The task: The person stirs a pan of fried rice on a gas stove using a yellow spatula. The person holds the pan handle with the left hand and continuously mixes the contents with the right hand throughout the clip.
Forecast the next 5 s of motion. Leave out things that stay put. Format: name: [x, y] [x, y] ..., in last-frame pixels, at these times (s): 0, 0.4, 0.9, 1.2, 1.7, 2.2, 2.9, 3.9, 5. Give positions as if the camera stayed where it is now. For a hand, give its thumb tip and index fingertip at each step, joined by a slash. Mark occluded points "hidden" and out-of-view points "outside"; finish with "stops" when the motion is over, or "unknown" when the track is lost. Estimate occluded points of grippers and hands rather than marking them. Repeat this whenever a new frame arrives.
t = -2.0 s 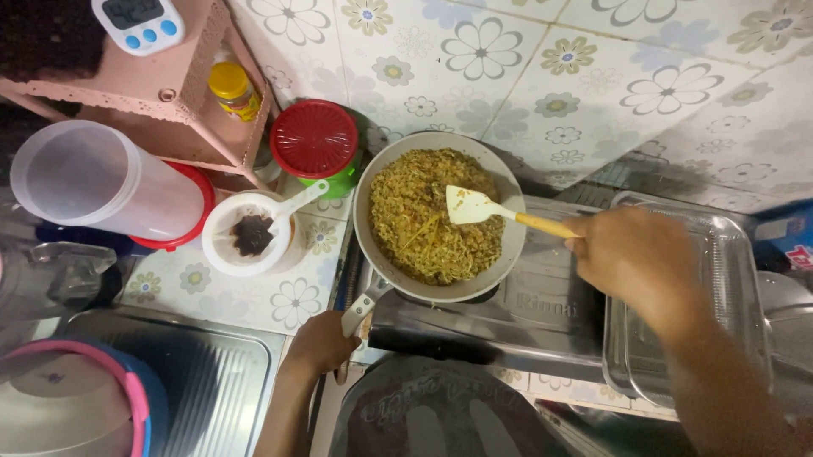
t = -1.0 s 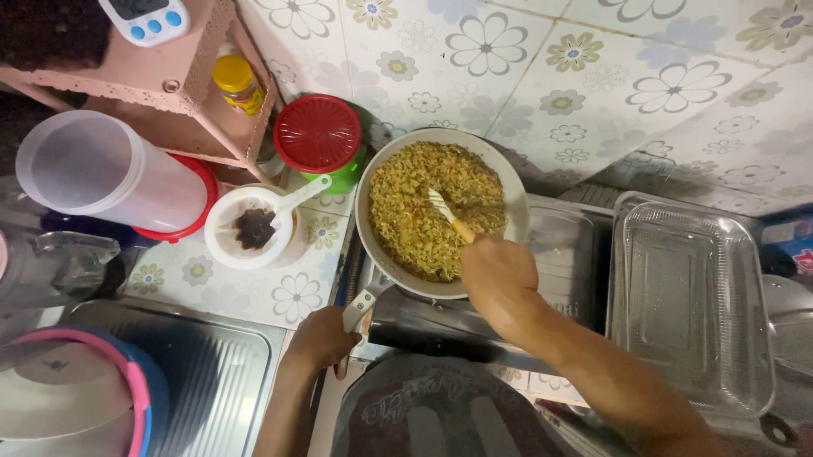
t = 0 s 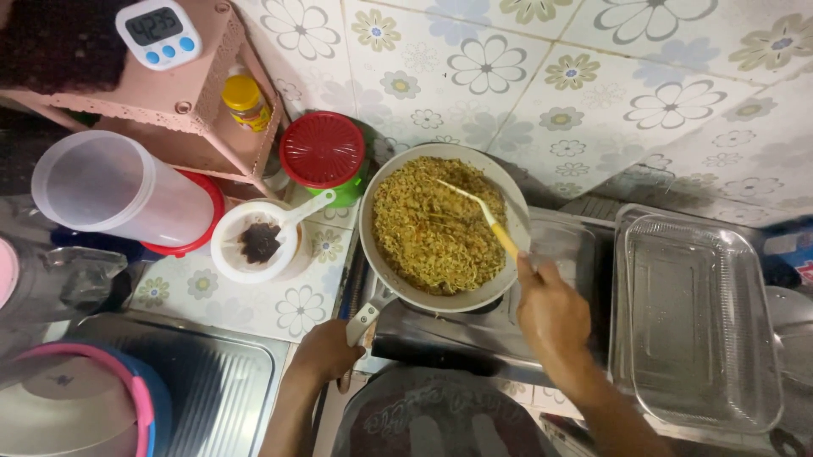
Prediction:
yellow-handled white spatula: [493, 223] [512, 255] [530, 203] [497, 176] [474, 209] [515, 212] [416, 190] [487, 157] [537, 227]
right hand: [526, 281]/[525, 252] [554, 328]/[550, 298] [556, 253]/[562, 236] [546, 213]/[531, 187] [542, 252]/[512, 221] [590, 251]/[566, 224] [478, 186]/[459, 187] [565, 182]/[529, 152] [591, 271]/[598, 245]

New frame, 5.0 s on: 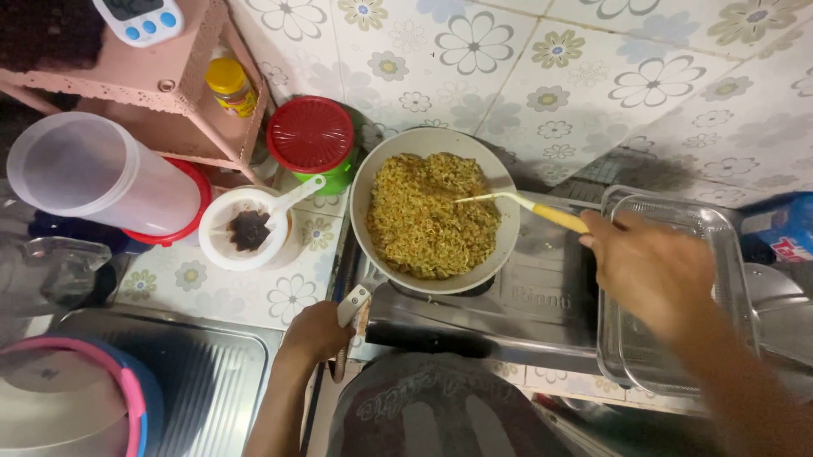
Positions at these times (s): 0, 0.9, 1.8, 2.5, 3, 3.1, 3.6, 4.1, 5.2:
yellow-handled white spatula: [528, 204] [499, 224] [467, 236] [483, 255] [453, 289] [449, 285] [466, 238] [532, 195] [506, 167]
left hand: [349, 332]/[340, 335] [353, 332]/[340, 318] [352, 334]/[342, 333] [362, 332]/[344, 334] [365, 334]/[345, 322] [366, 334]/[346, 321] [366, 333]/[349, 319] [367, 327]/[343, 313] [358, 329]/[339, 330]
right hand: [582, 244]/[588, 220] [536, 231]/[535, 242] [492, 308]/[493, 265] [547, 311]/[531, 280] [534, 293]/[509, 287] [523, 284]/[497, 279] [527, 250]/[513, 238] [597, 239]/[584, 204] [576, 149]/[564, 175]

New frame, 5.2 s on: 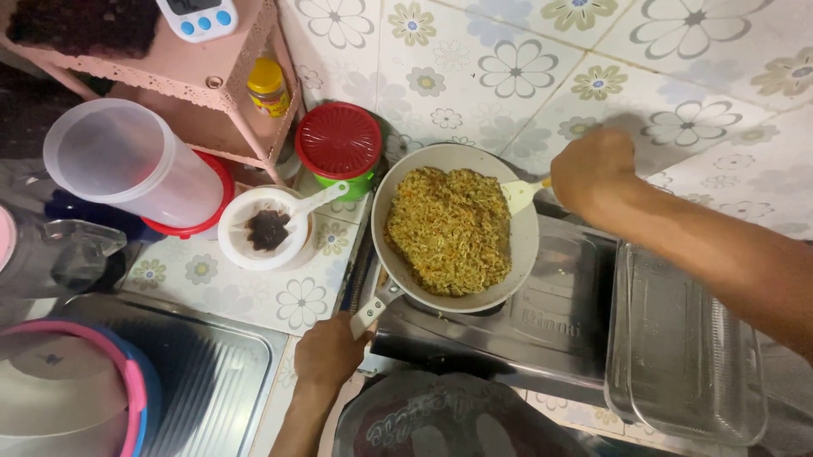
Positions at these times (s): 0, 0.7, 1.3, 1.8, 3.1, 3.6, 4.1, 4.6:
yellow-handled white spatula: [535, 188] [513, 215] [531, 195] [524, 183] [520, 239] [525, 229] [534, 206] [533, 195]
right hand: [606, 177]/[592, 201] [531, 216]/[571, 222] [577, 193]/[612, 194] [567, 179]/[622, 181] [537, 241]/[573, 251] [556, 231]/[571, 231] [574, 200]/[600, 199] [568, 187]/[604, 186]

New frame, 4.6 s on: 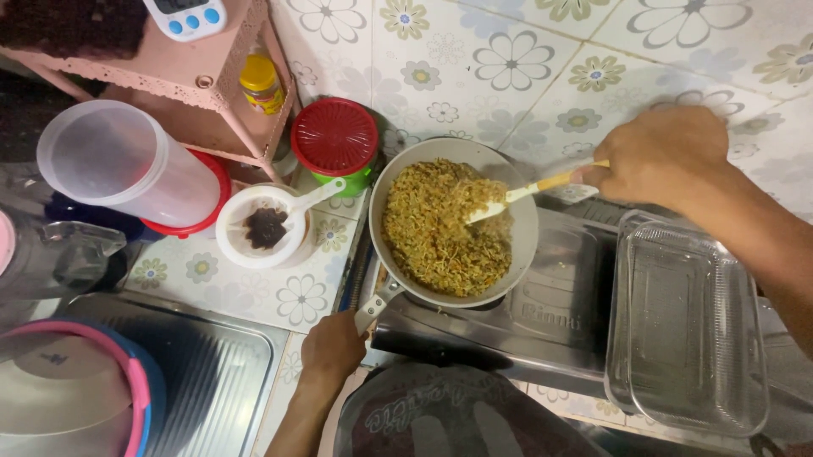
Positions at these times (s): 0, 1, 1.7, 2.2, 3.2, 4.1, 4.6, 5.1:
yellow-handled white spatula: [535, 188] [549, 181] [528, 214] [551, 204] [560, 194] [514, 242] [534, 222] [546, 195]
right hand: [570, 179]/[608, 177] [625, 181]/[615, 197] [555, 215]/[581, 222] [591, 204]/[609, 201] [629, 169]/[634, 181] [532, 237]/[573, 256] [572, 205]/[618, 224] [591, 176]/[655, 204]

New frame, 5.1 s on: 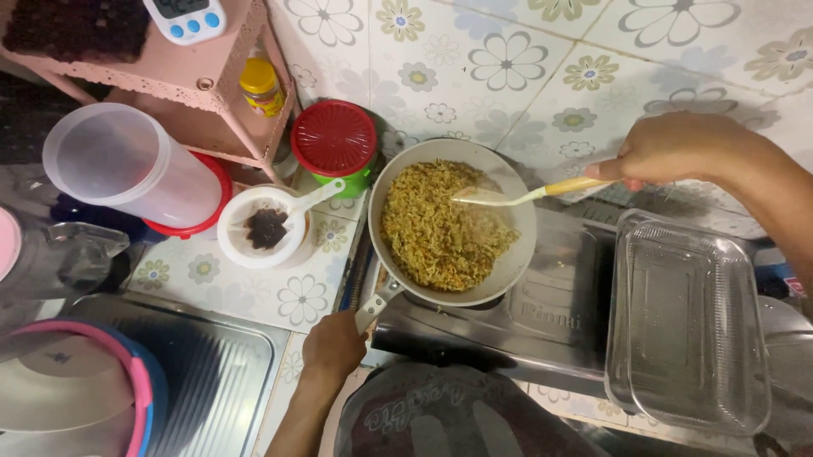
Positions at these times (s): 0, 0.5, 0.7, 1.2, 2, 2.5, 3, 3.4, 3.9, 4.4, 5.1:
yellow-handled white spatula: [542, 192] [551, 236] [546, 251] [497, 248] [559, 206] [537, 257] [518, 279] [453, 267] [483, 244] [557, 238] [496, 285]
right hand: [586, 173]/[648, 198] [581, 202]/[621, 203] [571, 216]/[596, 227] [519, 246]/[556, 257] [605, 195]/[633, 222] [570, 234]/[630, 251] [563, 270]/[585, 281] [495, 302]/[497, 298] [534, 248]/[540, 272] [619, 239]/[621, 277] [543, 287]/[558, 300]

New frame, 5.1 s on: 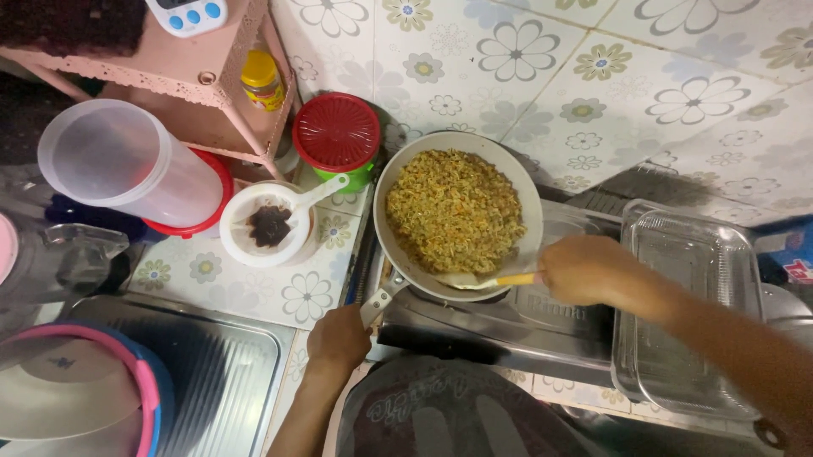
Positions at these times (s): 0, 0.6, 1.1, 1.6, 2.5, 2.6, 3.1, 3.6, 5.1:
yellow-handled white spatula: [497, 282] [487, 238] [542, 236] [477, 279] [432, 240] [441, 243] [487, 265] [485, 238] [527, 181]
right hand: [544, 284]/[559, 297] [536, 237]/[538, 261] [606, 237]/[606, 272] [531, 283]/[538, 299] [450, 253]/[443, 266] [462, 257]/[454, 271] [528, 298]/[509, 308] [517, 282]/[508, 285] [594, 190]/[562, 201]

